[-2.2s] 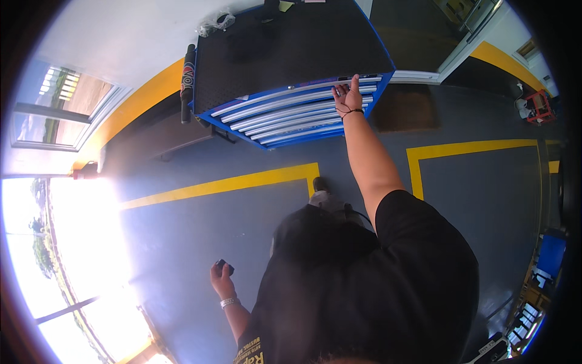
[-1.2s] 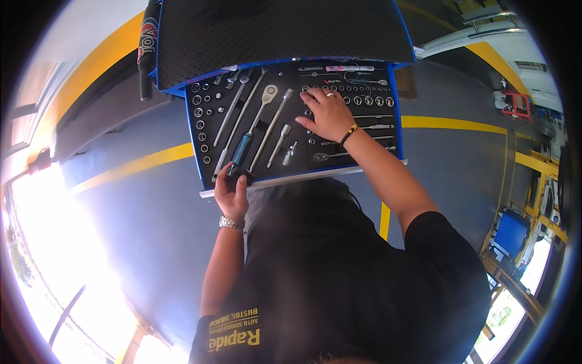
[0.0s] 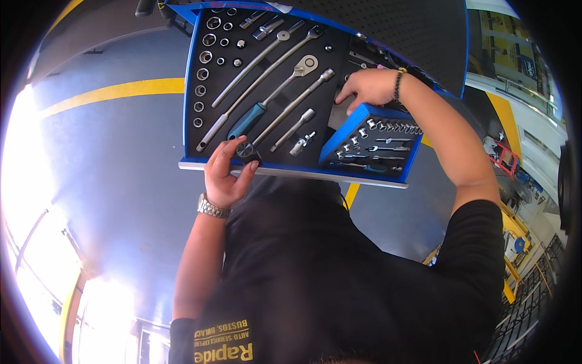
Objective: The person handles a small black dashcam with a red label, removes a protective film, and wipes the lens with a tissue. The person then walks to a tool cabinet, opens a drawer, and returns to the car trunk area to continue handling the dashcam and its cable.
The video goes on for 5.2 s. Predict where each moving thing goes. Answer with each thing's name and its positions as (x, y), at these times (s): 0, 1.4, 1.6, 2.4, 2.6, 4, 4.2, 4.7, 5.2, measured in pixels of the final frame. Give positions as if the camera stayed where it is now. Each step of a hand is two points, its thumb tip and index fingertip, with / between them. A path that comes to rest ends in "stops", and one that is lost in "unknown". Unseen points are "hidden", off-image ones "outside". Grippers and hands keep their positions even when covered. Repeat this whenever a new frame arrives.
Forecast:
small black dashcam with red label: (246, 152) (236, 143) (232, 141) (231, 132) (245, 142) (384, 294) (384, 293) (387, 289) (383, 285)
white folded tissue: hidden (370, 28) (417, 70) (382, 107) (377, 107) (402, 301) (405, 302) stops
left hand: (254, 161)/(244, 138) (245, 149)/(234, 128) (235, 145)/(221, 124) (232, 135)/(227, 113) (242, 145)/(244, 118) (382, 301)/(415, 259) (381, 298)/(414, 259) (379, 290)/(411, 261) (377, 287)/(407, 253)
right hand: (353, 105)/(343, 97) (391, 46)/(392, 39) (425, 86)/(430, 63) (378, 113)/(395, 106) (376, 118)/(384, 109) (392, 285)/(391, 307) (392, 286)/(393, 306) (390, 290)/(396, 305) (389, 292)/(396, 302)

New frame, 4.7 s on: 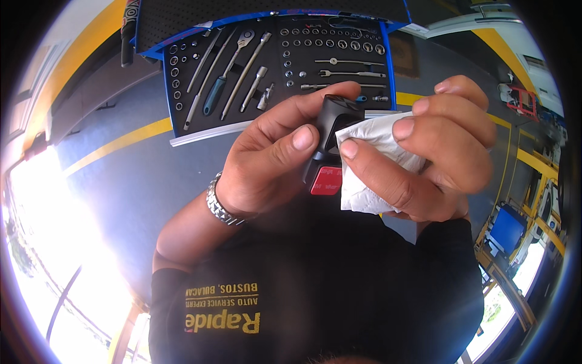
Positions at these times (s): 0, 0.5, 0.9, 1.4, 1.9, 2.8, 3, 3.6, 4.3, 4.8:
small black dashcam with red label: (331, 144) (330, 147) (322, 138) (330, 149) (333, 145) (330, 158) (329, 161) (324, 153) (330, 137) (333, 132)
white folded tissue: (378, 161) (380, 157) (420, 151) (393, 184) (371, 168) (375, 189) (370, 186) (373, 169) (368, 165) (372, 157)
left hand: (301, 135)/(343, 92) (305, 139)/(340, 92) (288, 124)/(339, 85) (295, 130)/(356, 93) (309, 144)/(340, 98) unknown
right hand: (342, 149)/(343, 152) (346, 157)/(349, 153) (390, 147)/(395, 135) (379, 158)/(382, 162) (353, 150)/(347, 150) (353, 162)/(345, 173) (350, 160)/(343, 172) (340, 151)/(335, 160) (338, 146)/(334, 150) (341, 138)/(341, 142)

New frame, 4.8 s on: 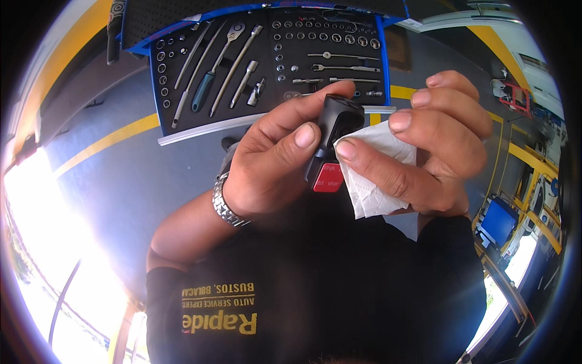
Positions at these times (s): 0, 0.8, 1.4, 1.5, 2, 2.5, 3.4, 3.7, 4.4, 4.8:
small black dashcam with red label: (334, 139) (340, 143) (332, 144) (335, 136) (343, 161) (347, 157) (344, 161) (347, 168) (353, 152) (354, 152)
white folded tissue: (376, 169) (389, 156) (379, 144) (371, 165) (451, 91) (445, 131) (457, 117) (459, 125) (401, 141) (398, 151)
left hand: (306, 134)/(334, 90) (314, 132)/(350, 96) (316, 129)/(353, 98) (318, 131)/(356, 101) (312, 140)/(368, 114) (325, 136)/(365, 106) (318, 141)/(359, 108) (317, 147)/(373, 115) (333, 139)/(368, 109) (335, 141)/(367, 104)
right hand: (342, 145)/(344, 154) (354, 141)/(353, 142) (357, 130)/(352, 133) (351, 141)/(346, 142) (447, 104)/(447, 56) (410, 125)/(426, 121) (442, 123)/(447, 85) (436, 115)/(457, 94) (369, 131)/(371, 142) (366, 133)/(364, 149)

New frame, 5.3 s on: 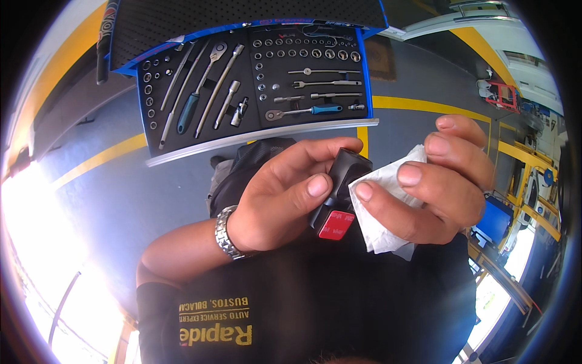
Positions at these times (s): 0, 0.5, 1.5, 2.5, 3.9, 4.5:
small black dashcam with red label: (340, 192) (341, 220) (342, 199) (325, 176) (254, 73) (247, 61)
white folded tissue: (387, 200) (451, 162) (415, 116) (373, 65) (262, 47) (271, 33)
left hand: (323, 183)/(354, 139) (319, 207)/(362, 152) (316, 185)/(360, 137) (283, 156)/(353, 121) (253, 84)/(259, 69) (239, 68)/(247, 53)
right hand: (366, 183)/(367, 196) (453, 173)/(453, 132) (413, 118)/(408, 93) (367, 66)/(359, 52) (261, 40)/(260, 48) (266, 32)/(263, 34)

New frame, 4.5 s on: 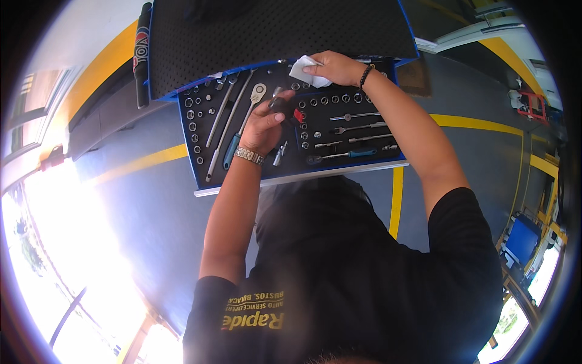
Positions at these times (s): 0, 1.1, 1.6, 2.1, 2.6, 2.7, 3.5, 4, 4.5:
small black dashcam with red label: (286, 108) (265, 100) (270, 108) (269, 110) (209, 171) (210, 205) (339, 342) outside outside
white folded tissue: (307, 71) (307, 92) (295, 92) hidden hidden hidden hidden hidden hidden
blue tool drawer with silver handle: (289, 125) (289, 125) (289, 125) (289, 125) (283, 123) (282, 126) (251, 175) hidden hidden
left hand: (279, 117)/(287, 99) (253, 104)/(264, 87) (253, 109)/(275, 93) (254, 107)/(276, 92) (192, 183)/(200, 155) (197, 219)/(199, 193) (343, 344)/(335, 344) outside outside
right hand: (303, 72)/(300, 70) (307, 87)/(301, 87) (305, 88)/(298, 88) (305, 90)/(322, 87) (312, 132)/(309, 103) (313, 129)/(309, 101) (264, 202)/(244, 193) (262, 326)/(256, 326) (323, 346)/(322, 346)

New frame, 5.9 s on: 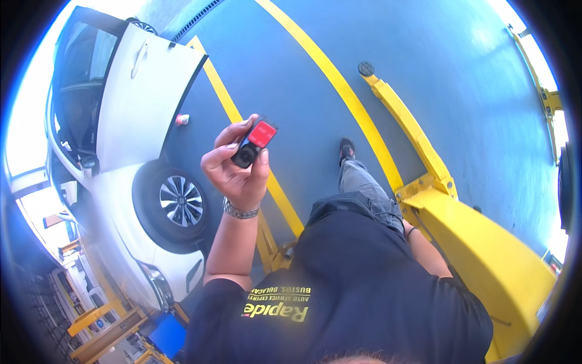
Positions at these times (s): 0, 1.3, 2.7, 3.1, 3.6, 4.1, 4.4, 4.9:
small black dashcam with red label: (254, 143) outside outside outside outside (105, 9) (101, 13) (96, 21)
left hand: (267, 152)/(233, 148) outside outside outside outside (106, 8)/(104, 10) (102, 12)/(100, 14) (96, 21)/(95, 22)
right hand: (394, 216)/(395, 222) outside outside outside outside outside (111, 5)/(110, 6) (97, 21)/(95, 22)

